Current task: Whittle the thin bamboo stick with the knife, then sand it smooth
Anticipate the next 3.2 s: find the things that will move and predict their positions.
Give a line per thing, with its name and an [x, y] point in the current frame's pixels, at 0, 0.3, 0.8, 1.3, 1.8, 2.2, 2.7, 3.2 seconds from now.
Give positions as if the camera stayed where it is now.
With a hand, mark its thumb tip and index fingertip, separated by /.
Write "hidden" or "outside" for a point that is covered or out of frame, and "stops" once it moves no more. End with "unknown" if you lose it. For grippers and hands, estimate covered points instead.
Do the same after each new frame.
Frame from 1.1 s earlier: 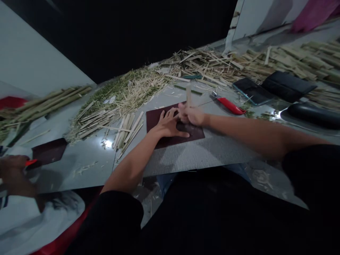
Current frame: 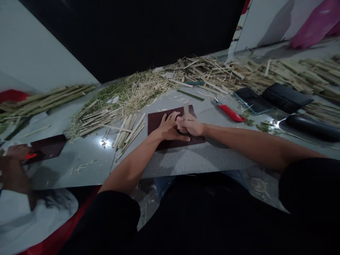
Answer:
thin pale bamboo stick: [186, 114] [190, 107] [191, 104] [190, 103] [190, 104] [204, 97] [200, 101] [175, 98]
left hand: [191, 139]/[184, 115] [191, 138]/[185, 116] [192, 139]/[184, 116] [192, 139]/[185, 115] [192, 139]/[184, 115] [190, 135]/[186, 117] [190, 121]/[188, 124] [177, 114]/[175, 119]
right hand: [176, 109]/[185, 117] [175, 107]/[185, 116] [177, 109]/[187, 115] [175, 109]/[185, 116] [176, 103]/[187, 113] [198, 85]/[204, 97] [192, 89]/[198, 104] [237, 91]/[252, 92]

